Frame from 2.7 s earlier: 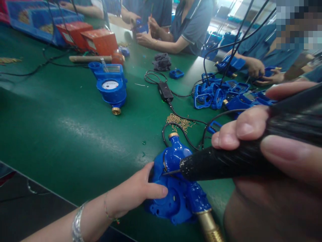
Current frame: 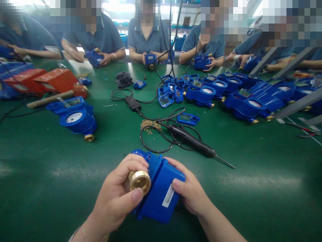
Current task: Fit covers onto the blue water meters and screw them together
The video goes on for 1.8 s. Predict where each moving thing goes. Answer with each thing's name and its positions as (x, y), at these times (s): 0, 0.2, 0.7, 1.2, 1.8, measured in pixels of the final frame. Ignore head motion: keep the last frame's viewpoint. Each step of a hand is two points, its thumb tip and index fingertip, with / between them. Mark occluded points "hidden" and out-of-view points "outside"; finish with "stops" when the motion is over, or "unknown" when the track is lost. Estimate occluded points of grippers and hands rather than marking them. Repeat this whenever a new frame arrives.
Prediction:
blue water meter with brass ends: (153, 186) (154, 185) (157, 182) (159, 177) (168, 172)
left hand: (145, 184)/(146, 177) (145, 184)/(147, 177) (154, 189)/(155, 179) (180, 204)/(172, 166) (156, 207)/(165, 203)
right hand: (172, 184)/(164, 161) (172, 179)/(164, 160) (174, 174)/(166, 159) (188, 158)/(176, 155) (182, 145)/(171, 151)

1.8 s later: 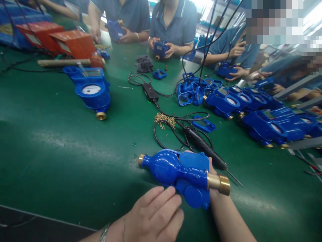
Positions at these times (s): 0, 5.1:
blue water meter with brass ends: (180, 175) (58, 90)
left hand: (170, 211)/(181, 209) (171, 170)/(161, 146)
right hand: (204, 152)/(185, 153) (205, 128)/(207, 121)

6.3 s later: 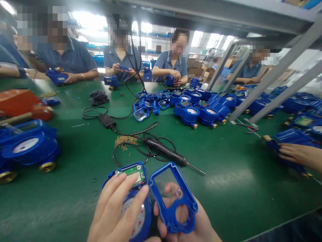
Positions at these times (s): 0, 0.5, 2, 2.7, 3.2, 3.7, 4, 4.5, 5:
blue water meter with brass ends: (130, 202) (132, 198) hidden (115, 195) (121, 196) (121, 198) (120, 199) (126, 198) (127, 199)
blue meter cover with clear window: (173, 198) (181, 218) hidden (135, 199) (124, 177) (124, 180) (123, 181) (127, 178) (127, 178)
left hand: (152, 228)/(145, 191) (183, 237)/(179, 205) unknown
right hand: (176, 188)/(164, 191) (178, 198)/(162, 205) unknown

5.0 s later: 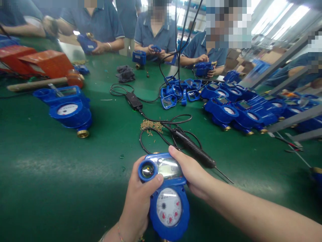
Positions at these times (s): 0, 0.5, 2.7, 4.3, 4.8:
blue meter cover with clear window: (162, 169) (163, 169) (161, 168) (160, 168) (170, 206)
right hand: (167, 146)/(162, 158) (166, 148)/(162, 156) (165, 146)/(165, 155) (171, 145)/(165, 159) (188, 205)/(176, 148)

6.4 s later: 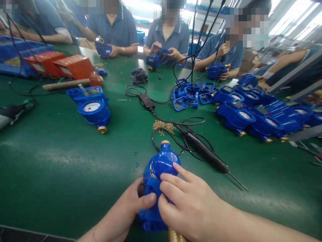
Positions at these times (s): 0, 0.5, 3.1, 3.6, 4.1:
blue water meter with brass ends: (161, 185) (147, 180) (139, 139) (146, 143) (141, 166)
left hand: (159, 192)/(160, 179) (141, 181)/(149, 174) unknown
right hand: (165, 202)/(164, 206) (170, 146)/(156, 143) unknown

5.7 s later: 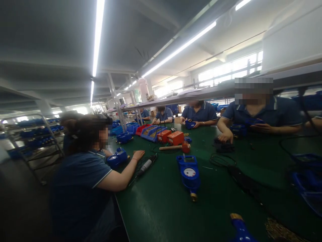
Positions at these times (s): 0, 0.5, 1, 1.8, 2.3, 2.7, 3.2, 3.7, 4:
blue water meter with brass ends: (242, 232) outside outside outside outside outside outside outside outside

